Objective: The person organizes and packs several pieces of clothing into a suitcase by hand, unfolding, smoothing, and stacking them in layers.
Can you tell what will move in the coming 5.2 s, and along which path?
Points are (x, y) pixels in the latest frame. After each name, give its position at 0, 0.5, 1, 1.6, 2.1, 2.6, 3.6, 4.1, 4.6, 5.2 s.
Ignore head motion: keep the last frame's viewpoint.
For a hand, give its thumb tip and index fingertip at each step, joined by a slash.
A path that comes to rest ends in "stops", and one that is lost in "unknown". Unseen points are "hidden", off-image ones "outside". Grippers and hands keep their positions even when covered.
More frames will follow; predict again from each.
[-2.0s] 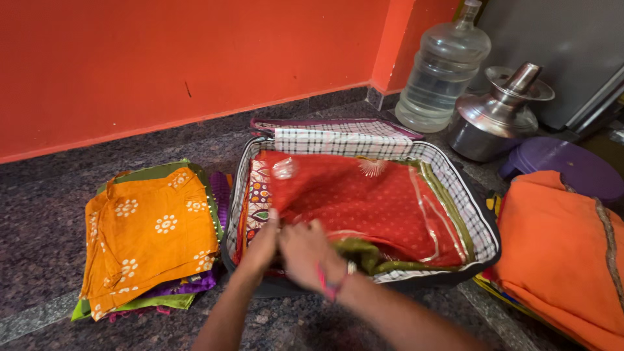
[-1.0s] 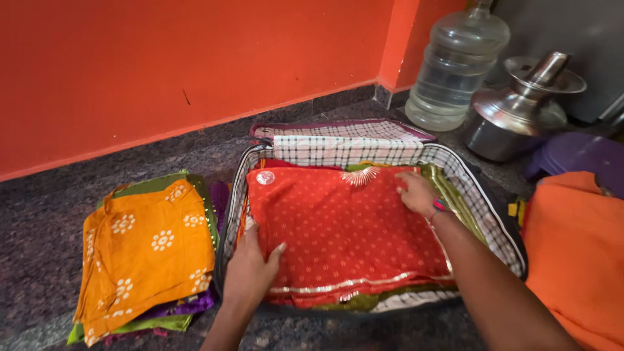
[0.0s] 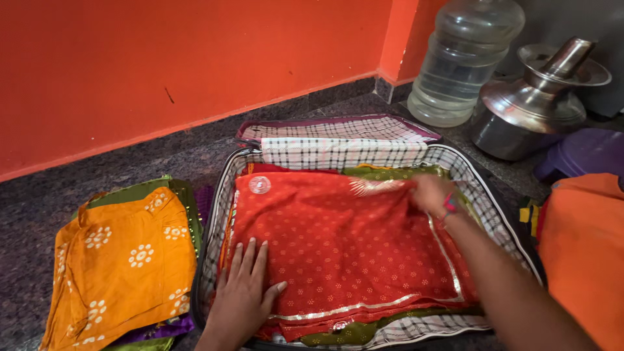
red and olive-green dotted sari: (349, 249) (365, 238) (371, 247) (376, 253) (382, 250) (370, 239) (372, 243) (371, 242) (370, 249) (359, 249)
left hand: (283, 284)/(263, 240) (279, 286)/(260, 245) (320, 339)/(311, 334) (323, 338)/(317, 331) (327, 333)/(324, 321) (446, 284)/(425, 277) (285, 255)/(283, 239) (311, 299)/(308, 276) (277, 302)/(264, 281) (259, 289)/(222, 263)
right hand: (416, 192)/(415, 188) (409, 226)/(415, 194) (426, 313)/(427, 306) (465, 277)/(468, 252) (453, 261)/(445, 247) (450, 260)/(444, 245) (462, 268)/(454, 252) (468, 281)/(451, 264) (470, 281)/(457, 274) (460, 274)/(464, 280)

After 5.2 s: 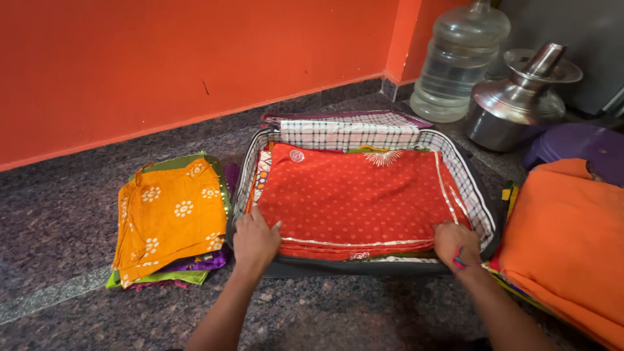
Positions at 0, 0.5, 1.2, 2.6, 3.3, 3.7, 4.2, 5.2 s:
red and olive-green dotted sari: (356, 202) (351, 203) (353, 200) (351, 196) (363, 204) (374, 198) (374, 204) (388, 200)
left hand: (280, 224)/(253, 206) (275, 224)/(257, 210) (273, 221)/(264, 190) (280, 235)/(267, 203) (349, 241)/(343, 216) (430, 181)/(431, 168) (436, 173)/(440, 155) (447, 178)/(434, 179)
right hand: (435, 226)/(440, 234) (426, 224)/(429, 219) (270, 157)/(280, 166) (426, 212)/(437, 208) (425, 239)/(437, 250) (436, 231)/(443, 240) (478, 196)/(476, 194) (439, 229)/(435, 213)

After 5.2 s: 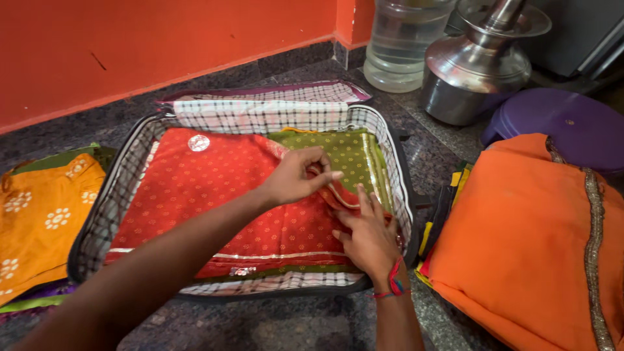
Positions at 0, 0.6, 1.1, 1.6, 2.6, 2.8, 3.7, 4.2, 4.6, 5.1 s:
red and olive-green dotted sari: (268, 205) (254, 193) (255, 203) (259, 204) (275, 201) (274, 203) (264, 203) (250, 207) (243, 205) (254, 199)
left hand: (338, 175)/(324, 175) (334, 141)/(323, 113) (360, 175)/(353, 193) (319, 151)/(333, 155) (163, 186)/(138, 162) (160, 194)/(126, 166) (122, 229)/(97, 171) (142, 263)/(142, 248) (148, 263)/(146, 234) (142, 255)/(142, 228)
right hand: (336, 236)/(337, 214) (341, 209)/(364, 183) (331, 210)/(344, 194) (335, 194)/(362, 174) (322, 215)/(344, 192) (323, 217)/(339, 193) (319, 220)/(328, 207) (322, 218)/(328, 205) (321, 206)/(331, 195) (184, 157)/(196, 167)

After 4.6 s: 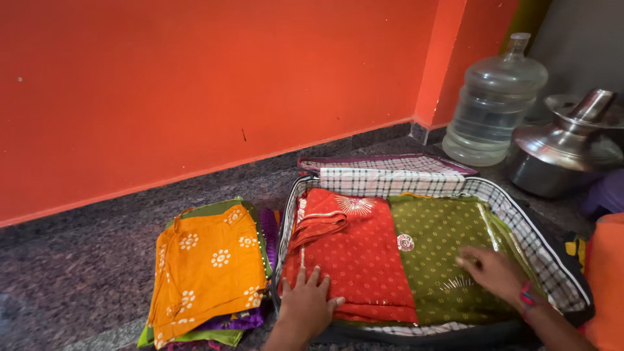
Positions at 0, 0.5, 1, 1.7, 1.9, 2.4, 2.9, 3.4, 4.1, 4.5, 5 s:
left hand: (340, 300)/(325, 274) (334, 292)/(320, 269) (341, 292)/(324, 269) (311, 279)/(296, 256) (297, 276)/(293, 263) (335, 294)/(329, 262) stops
right hand: (461, 265)/(463, 255) (328, 211)/(334, 221) (363, 181)/(355, 187) (336, 270)/(351, 230) (334, 326)/(334, 273) (347, 307)/(344, 268) (472, 295)/(483, 284) (476, 296)/(503, 312) (497, 296)/(522, 278) (481, 284)/(543, 280) (506, 281)/(511, 280)

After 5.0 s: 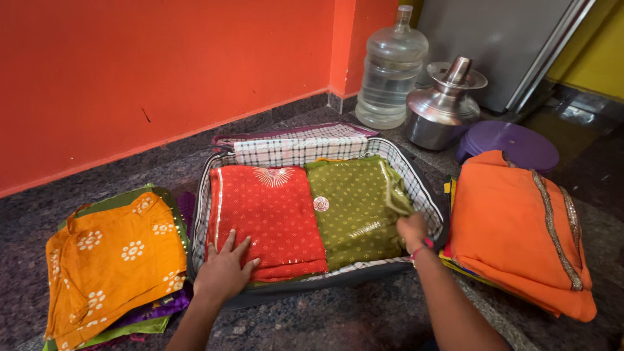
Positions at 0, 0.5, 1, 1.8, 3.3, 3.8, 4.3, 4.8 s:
red and olive-green dotted sari: (319, 216) (320, 213) (268, 225) (272, 219) (267, 226) (267, 222) (267, 217) (272, 220)
left hand: (258, 261)/(247, 235) (251, 259)/(242, 232) (204, 220)/(235, 218) (233, 245)/(226, 235) (263, 263)/(249, 245) (261, 250)/(242, 239) (258, 257)/(242, 230) (245, 249)/(235, 244)
right hand: (403, 221)/(407, 220) (399, 207)/(399, 201) (197, 285)/(157, 254) (255, 246)/(253, 229) (237, 195)/(243, 173) (232, 162)/(234, 153) (281, 212)/(288, 202) (316, 233)/(318, 239)

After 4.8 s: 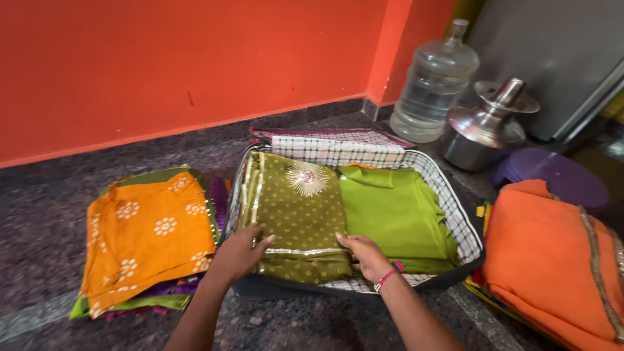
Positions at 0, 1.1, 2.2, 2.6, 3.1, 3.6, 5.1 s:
red and olive-green dotted sari: (297, 216) (340, 220) (303, 231) (317, 131) (334, 210) (327, 215) (349, 234)
left hand: (273, 240)/(262, 233) (262, 218)/(254, 214) (259, 202)/(268, 195) (274, 127)/(282, 118) (340, 231)/(365, 244) (257, 215)/(275, 215) (305, 236)/(297, 218)
right hand: (340, 236)/(340, 242) (404, 199)/(397, 197) (358, 258)/(345, 207) (408, 124)/(392, 106) (385, 233)/(392, 232) (330, 240)/(356, 226) (398, 258)/(395, 247)

